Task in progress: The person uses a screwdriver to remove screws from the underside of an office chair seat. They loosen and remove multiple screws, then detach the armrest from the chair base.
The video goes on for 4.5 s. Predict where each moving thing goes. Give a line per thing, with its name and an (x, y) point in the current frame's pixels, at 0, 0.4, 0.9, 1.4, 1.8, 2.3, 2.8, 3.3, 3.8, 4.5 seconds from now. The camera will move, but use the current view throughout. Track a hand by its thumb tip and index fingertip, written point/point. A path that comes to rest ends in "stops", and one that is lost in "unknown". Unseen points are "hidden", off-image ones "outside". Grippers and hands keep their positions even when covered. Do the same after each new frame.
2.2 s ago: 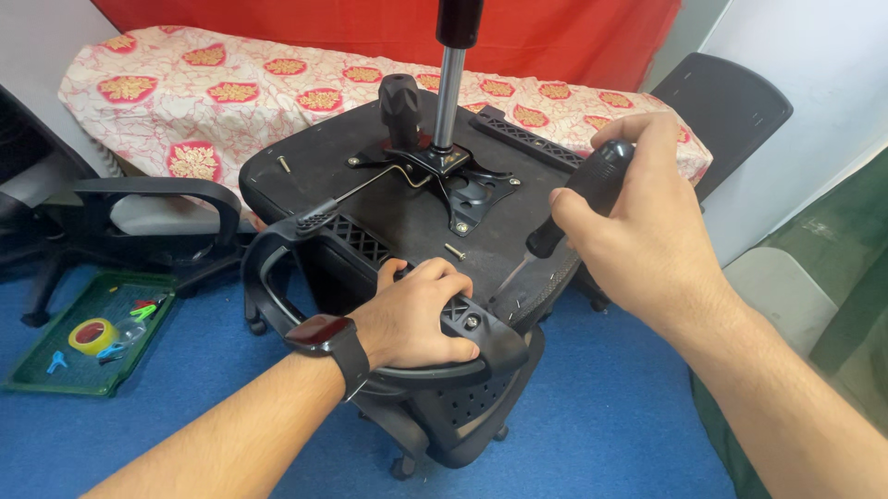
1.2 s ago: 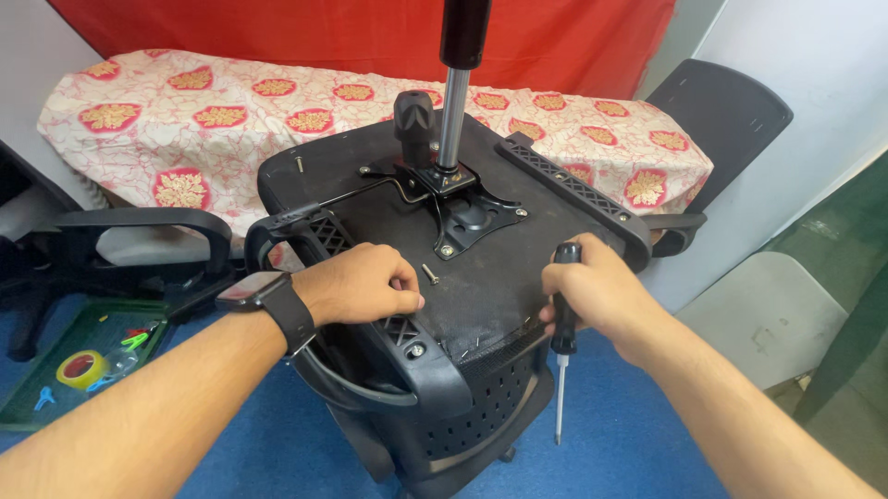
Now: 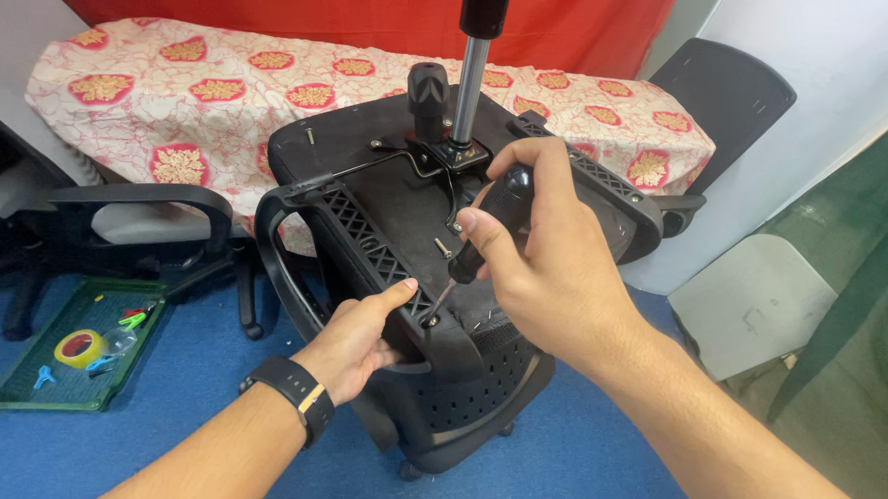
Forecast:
black-handled screwdriver: (469, 259) (467, 256) (445, 253) (451, 243) (448, 236) (455, 235) (463, 243) (450, 248) (466, 240) (471, 245)
black plastic loop armrest: (386, 272) (389, 268) (381, 265) (383, 259) (390, 259) (378, 252) stops
silver screw: (431, 320) (431, 320) (429, 318) (432, 313) (432, 307) (431, 301) (435, 307) (434, 305) (435, 301) (442, 302)
left hand: (407, 283)/(421, 307) (410, 282)/(421, 307) (407, 284)/(416, 308) (413, 280)/(386, 308) (437, 314)/(435, 298) (422, 306)/(435, 297) (411, 306)/(431, 300) stops
right hand: (468, 215)/(500, 174) (467, 218)/(499, 173) (458, 248)/(444, 208) (454, 211)/(446, 179) (432, 190)/(490, 146) (453, 186)/(513, 144) (465, 189)/(506, 174) (456, 241)/(412, 217) (463, 194)/(523, 156) (479, 205)/(526, 198)

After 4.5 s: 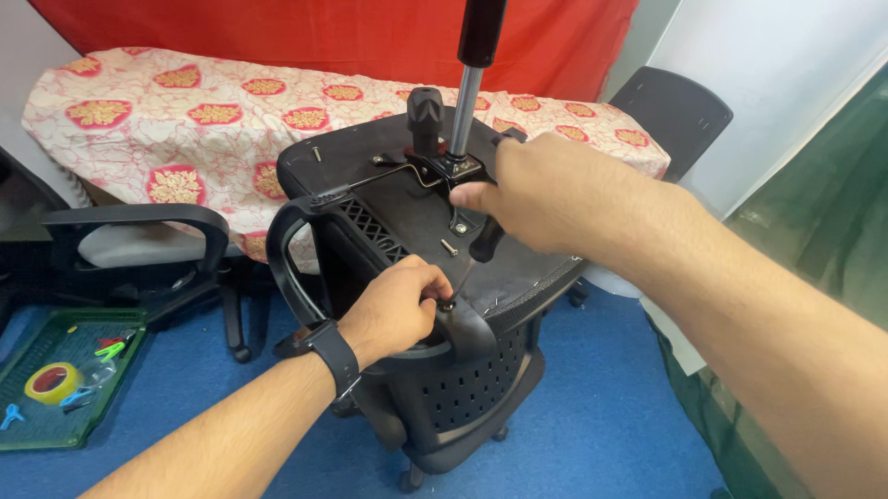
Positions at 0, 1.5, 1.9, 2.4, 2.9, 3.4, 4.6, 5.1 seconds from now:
black-handled screwdriver: (486, 243) (459, 249) (469, 246) (486, 245) (467, 247) (476, 249) (483, 245) (489, 248)
right hand: (493, 207)/(531, 201) (462, 243)/(438, 222) (461, 247)/(443, 181) (505, 194)/(546, 202) (464, 239)/(449, 214) (448, 211)/(482, 153) (476, 210)/(514, 157) (508, 191)/(552, 196)

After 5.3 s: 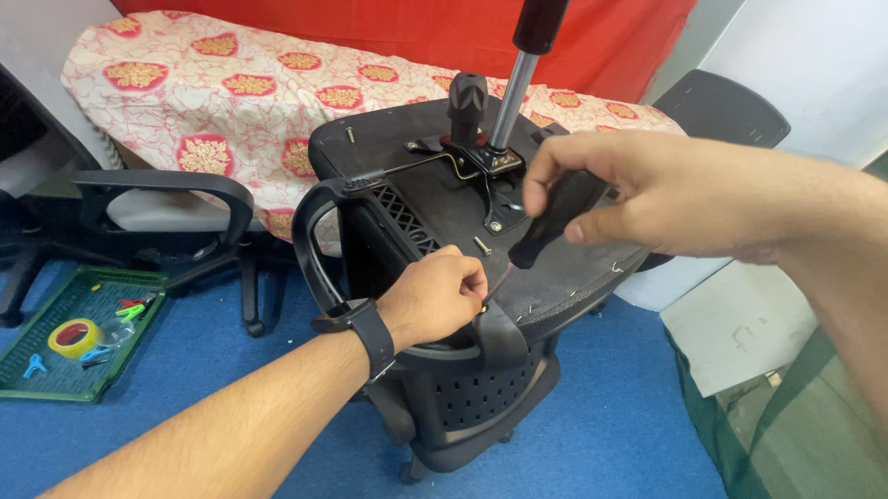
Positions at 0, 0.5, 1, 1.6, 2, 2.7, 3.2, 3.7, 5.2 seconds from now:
black-handled screwdriver: (527, 248) (539, 243) (528, 240) (527, 237) (522, 245) (526, 242) (533, 237) (532, 240) (612, 230)
left hand: (474, 298)/(473, 301) (471, 293)/(473, 297) (468, 296)/(472, 295) (477, 308)/(474, 297) (480, 312)/(468, 299) (476, 311)/(475, 300) (481, 312)/(479, 300) (483, 315)/(472, 301) (481, 303)/(471, 296)
right hand: (543, 241)/(522, 212) (532, 214)/(560, 136) (547, 212)/(553, 202) (544, 192)/(589, 194) (532, 219)/(530, 196) (542, 234)/(531, 181) (554, 229)/(539, 185) (543, 226)/(521, 205) (692, 198)/(678, 211)

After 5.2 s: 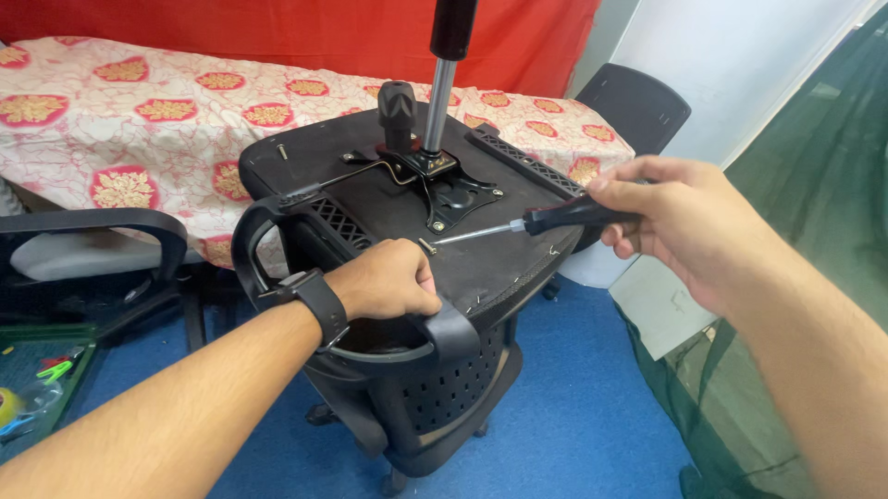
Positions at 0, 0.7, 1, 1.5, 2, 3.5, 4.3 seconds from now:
black-handled screwdriver: (538, 222) (587, 238) (582, 245) (506, 252) (455, 257) (436, 266) (415, 261)
black plastic loop armrest: (365, 252) (365, 252) (365, 252) (368, 287) (392, 300) (419, 305) (419, 299)
black office chair seat with gas cylinder: (420, 205) (420, 205) (420, 205) (422, 224) (419, 233) (401, 214) (402, 215)
left hand: (430, 308)/(420, 302) (464, 249)/(462, 236) (393, 230)/(386, 232) (245, 251)/(235, 238) (309, 293)/(287, 255) (327, 246)/(332, 270) (320, 262)/(325, 268)
right hand: (602, 184)/(593, 197) (649, 219)/(643, 230) (621, 249)/(597, 254) (520, 280)/(514, 281) (417, 260)/(430, 280) (392, 264)/(417, 294) (389, 255)/(397, 241)

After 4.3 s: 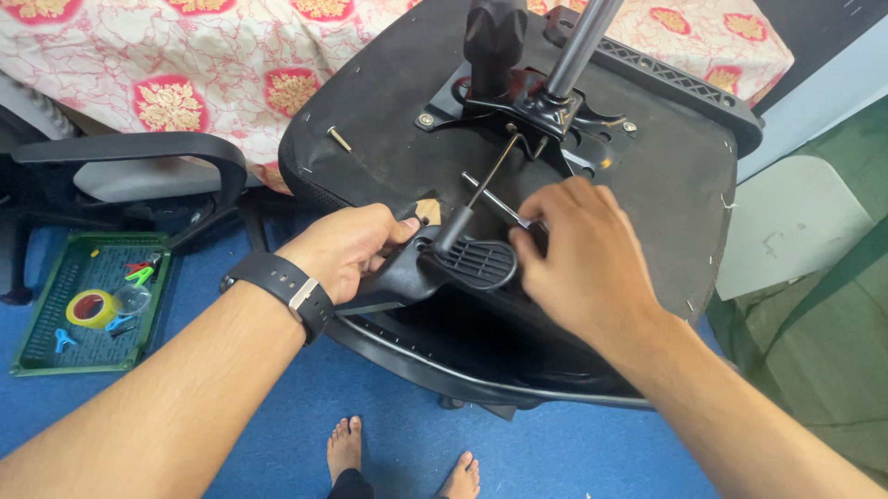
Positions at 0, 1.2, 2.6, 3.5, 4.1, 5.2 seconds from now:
black-handled screwdriver: (536, 230) (555, 242) stops
black plastic loop armrest: (541, 284) (527, 313) (544, 324) (550, 325) stops
silver screw: (339, 139) (339, 139) (400, 200) (403, 212) (410, 213) (413, 218)
left hand: (417, 224)/(422, 229) (352, 190)/(340, 198) (405, 197)/(403, 181) (397, 211)/(411, 200) (408, 208)/(413, 195) (421, 225)/(417, 215)
right hand: (518, 238)/(528, 217) (503, 297)/(495, 268) (507, 303)/(503, 264) (517, 308)/(509, 269) stops

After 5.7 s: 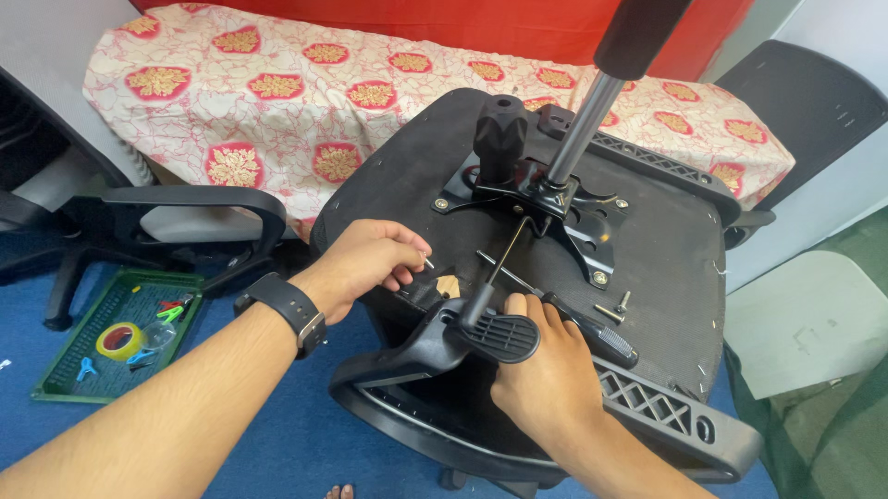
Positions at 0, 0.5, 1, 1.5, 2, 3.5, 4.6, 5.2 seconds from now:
silver screw: (426, 262) (435, 275) (444, 285) (445, 288) (449, 286) (447, 284) hidden (443, 290)
left hand: (419, 257)/(427, 257) (426, 270)/(437, 268) (440, 279)/(445, 279) (444, 284)/(451, 283) (443, 279)/(446, 275) (451, 287)/(462, 276) (455, 290)/(438, 283) (447, 290)/(459, 290)

